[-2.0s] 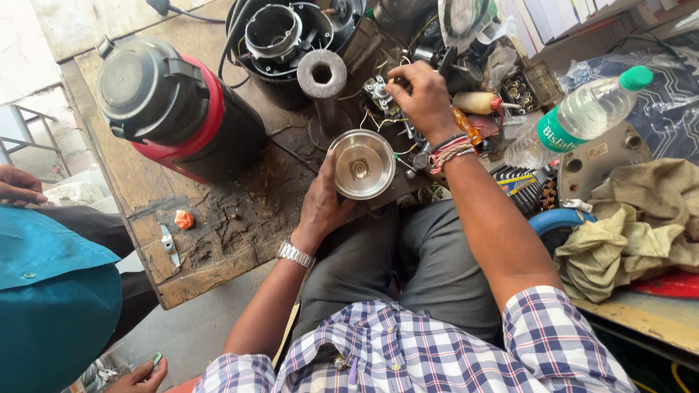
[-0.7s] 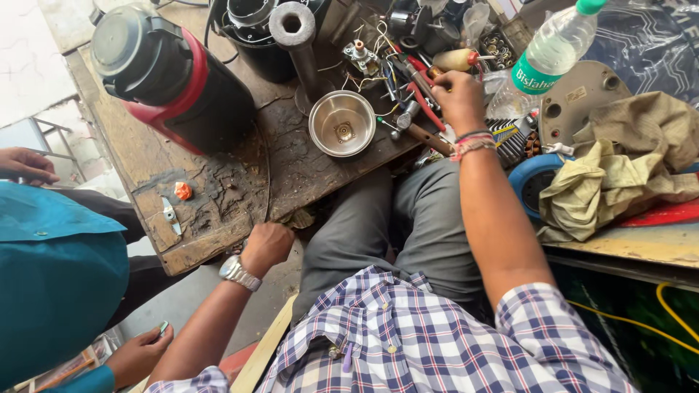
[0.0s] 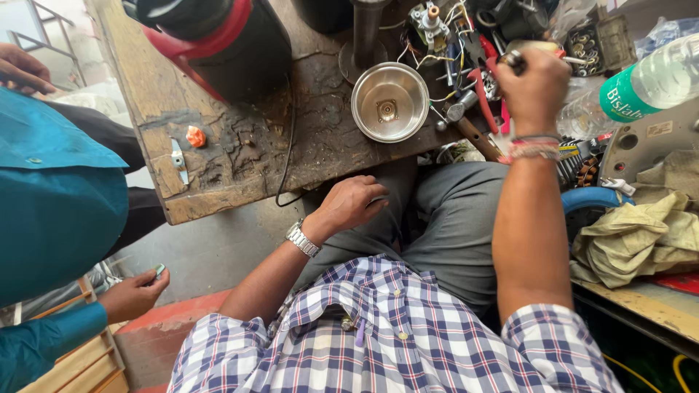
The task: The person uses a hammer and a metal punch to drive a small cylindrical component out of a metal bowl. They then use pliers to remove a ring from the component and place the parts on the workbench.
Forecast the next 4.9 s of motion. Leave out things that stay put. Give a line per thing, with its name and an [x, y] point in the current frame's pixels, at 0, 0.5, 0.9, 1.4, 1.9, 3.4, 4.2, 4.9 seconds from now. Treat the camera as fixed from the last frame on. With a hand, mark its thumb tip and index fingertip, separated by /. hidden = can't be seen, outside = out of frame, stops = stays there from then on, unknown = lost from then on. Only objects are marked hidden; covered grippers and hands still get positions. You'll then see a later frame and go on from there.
metal punch: [513, 60] [368, 165] [340, 82] [379, 84] [386, 82] [398, 89] stops
left hand: [383, 206]/[383, 196] [349, 153]/[372, 156] [358, 100]/[351, 82] [397, 89]/[388, 74] [395, 91]/[391, 73] [411, 95]/[411, 79] [411, 97]/[408, 79] [408, 99]/[401, 82]
right hand: [500, 67]/[513, 65] [386, 208]/[383, 193] [375, 178]/[376, 171] [370, 186]/[371, 181] [372, 190]/[373, 185] [377, 191]/[378, 185] [392, 159]/[416, 163] [382, 165]/[406, 154]

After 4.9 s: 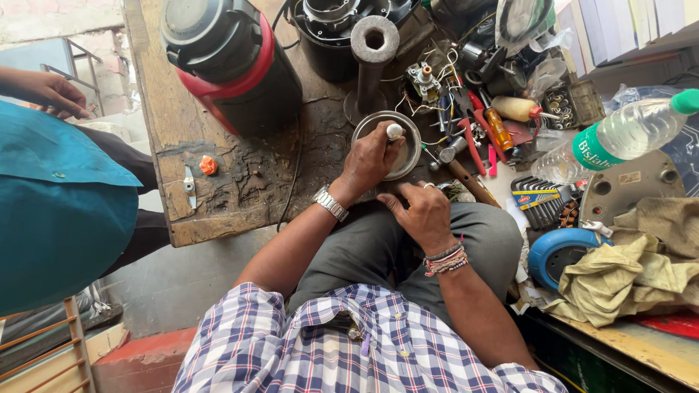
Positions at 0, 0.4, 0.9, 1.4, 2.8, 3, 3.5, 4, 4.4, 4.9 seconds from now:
metal punch: [393, 134] [372, 134] [381, 117] [383, 116] [393, 123] [390, 121] [391, 121] [425, 149] [426, 145] [432, 155]
ball-peen hammer with wooden handle: [464, 172] [445, 165] [456, 160] [454, 157] [494, 147] [494, 147] [492, 148] [512, 170] [516, 177] [514, 168]
left hand: [403, 142]/[397, 127] [388, 138]/[387, 127] [399, 124]/[398, 114] [401, 125]/[401, 114] [411, 132]/[409, 114] [409, 131]/[407, 113] [408, 135]/[409, 121] [431, 159]/[434, 141] [431, 155]/[435, 137] [430, 157]/[438, 142]
right hand: [379, 199]/[402, 190] [448, 182]/[462, 171] [457, 164]/[485, 150] [460, 176]/[467, 162] [485, 164]/[507, 150] [483, 164]/[506, 150] [482, 163]/[502, 151] [488, 194]/[513, 170] [487, 195]/[510, 170] [478, 194]/[499, 175]

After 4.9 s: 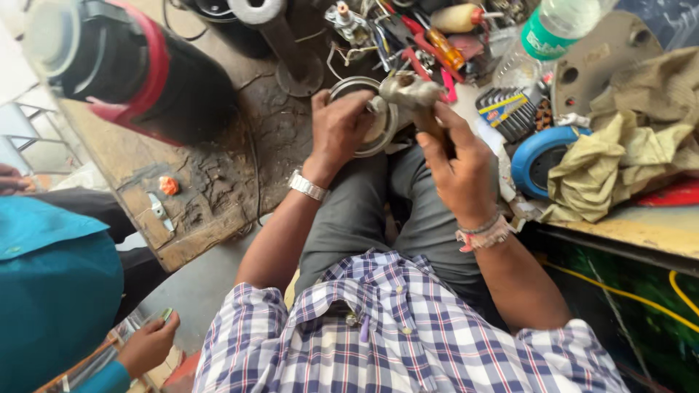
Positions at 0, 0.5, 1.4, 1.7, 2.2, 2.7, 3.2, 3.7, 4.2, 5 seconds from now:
steel mixer jar (metal bowl with black base): [365, 117] [365, 117] [310, 118] [297, 119] [287, 119] [269, 135] [304, 122] [313, 128] [316, 122] [309, 116]
metal punch: [374, 107] [300, 121] [268, 141] [294, 181] [286, 178] [280, 199] [308, 192] [305, 181] [308, 178] [314, 154]
ball-peen hammer with wooden handle: [422, 109] [452, 101] [408, 111] [389, 102] [420, 96] stops
small green screwdriver: [340, 123] [340, 123] [340, 123] [340, 123] [328, 120] [320, 118] [424, 31] [380, 35] stops
left hand: [373, 110]/[375, 91] [325, 115]/[310, 106] [286, 127]/[296, 135] [266, 132]/[290, 141] [255, 141]/[284, 145] [232, 153]/[272, 146] [273, 134]/[293, 139] [276, 135]/[309, 146] [286, 136]/[313, 148] [332, 157]/[292, 124]
right hand: [426, 137]/[442, 108] [449, 123]/[461, 108] [435, 125]/[434, 101] [414, 108]/[405, 95] [334, 156]/[345, 129] [336, 128]/[337, 126] [443, 39]/[455, 22] [361, 129]/[373, 73] [343, 144]/[348, 109] [350, 123]/[355, 90]

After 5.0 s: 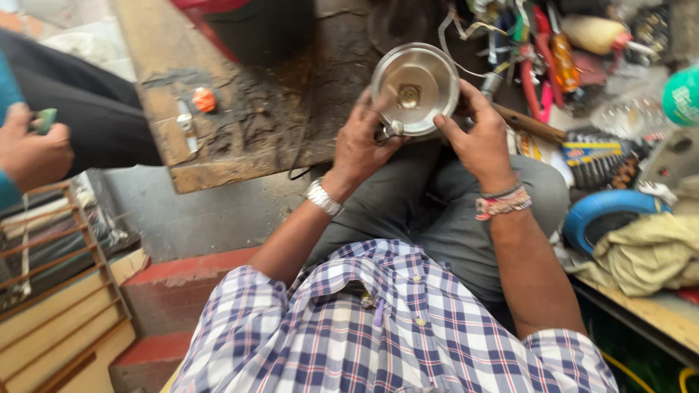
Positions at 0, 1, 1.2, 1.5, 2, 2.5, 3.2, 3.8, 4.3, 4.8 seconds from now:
steel mixer jar (metal bowl with black base): [415, 91] [454, 89] [461, 91] [463, 91] [470, 87] [479, 95] [468, 90] [461, 91] [448, 97] [454, 83]
metal punch: [390, 130] [486, 100] [475, 105] [470, 101] [467, 95] [478, 105] [468, 99] [458, 104] [438, 105] [447, 83]
ball-peen hammer with wooden handle: [519, 117] [519, 117] [519, 117] [519, 117] [519, 117] [519, 117] [560, 121] [527, 149] [543, 154] [517, 125]
left hand: [404, 139]/[384, 89] [423, 70]/[447, 46] [436, 66]/[463, 52] [437, 68]/[462, 57] [443, 87]/[468, 73] [462, 110]/[475, 92] [453, 103]/[464, 86] [446, 106]/[461, 91] [439, 104]/[454, 90] [446, 98]/[456, 75]
right hand: [438, 111]/[458, 78] [494, 110]/[508, 107] [482, 105]/[498, 101] [474, 98]/[490, 94] [468, 102]/[487, 90] [486, 122]/[527, 78] [545, 144]/[559, 126] [495, 170]/[518, 154] [499, 165]/[529, 141] [519, 145]/[518, 124]

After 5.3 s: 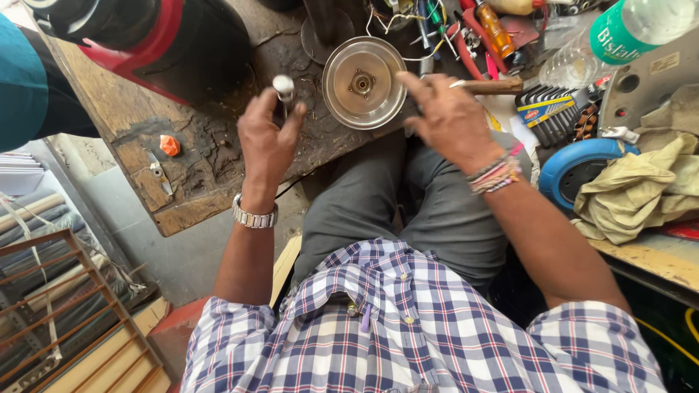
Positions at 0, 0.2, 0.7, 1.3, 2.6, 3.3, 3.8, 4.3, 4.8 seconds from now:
steel mixer jar (metal bowl with black base): [365, 83] [362, 87] [413, 63] [408, 67] [393, 91] [382, 86] [398, 78] [377, 106] [390, 106]
metal punch: [284, 92] [302, 118] [305, 126] stops
left hand: [302, 109]/[291, 102] [299, 128]/[293, 123] [359, 104]/[346, 76] [374, 101]/[369, 72] [366, 109]/[371, 110] [342, 96]/[358, 84] [310, 79]/[323, 64] [357, 83]/[366, 57] [363, 89]/[389, 58]
right hand: [409, 126]/[405, 77] [391, 129]/[380, 94] [458, 85]/[423, 86] [452, 88]/[428, 86] [439, 105]/[427, 98] [407, 124]/[412, 117] [416, 120]/[414, 109] [442, 90]/[443, 57] [563, 34]/[566, 27]

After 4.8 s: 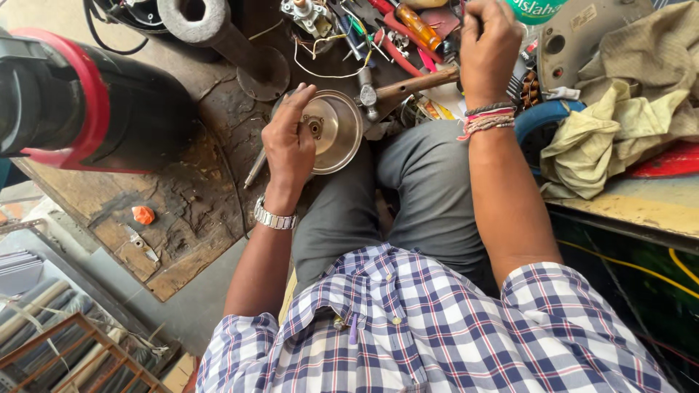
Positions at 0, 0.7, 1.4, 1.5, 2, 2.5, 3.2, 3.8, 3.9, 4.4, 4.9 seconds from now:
steel mixer jar (metal bowl with black base): [325, 132] [315, 143] [312, 135] [311, 132] stops
ball-peen hammer with wooden handle: [404, 87] [404, 87] [404, 87] [404, 87] [404, 87] [424, 78] [443, 69] [536, 110] [436, 126] [521, 122] [429, 130]
screwdriver with black-taped orange handle: [461, 49] [442, 42] [396, 125] [383, 125] [361, 109] [374, 101] [359, 100] [365, 100] [364, 108] [360, 110] [354, 119]
left hand: [299, 122]/[312, 88] [299, 120]/[315, 86] [305, 92]/[311, 73] [305, 95]/[311, 74] [328, 110]/[331, 92] [348, 117]/[348, 109] [339, 117]/[333, 110] [337, 121]/[332, 116] [339, 120]/[336, 114] [335, 126]/[325, 120] [331, 120]/[324, 117]
right hand: [471, 19]/[472, 13] [438, 55]/[454, 26] [403, 127]/[440, 97] [387, 130]/[413, 102] [358, 118]/[371, 95] [395, 98]/[401, 40] [450, 102]/[456, 81] [491, 160]/[489, 122] [452, 173]/[459, 140] [487, 170]/[480, 140] [446, 177]/[444, 145]

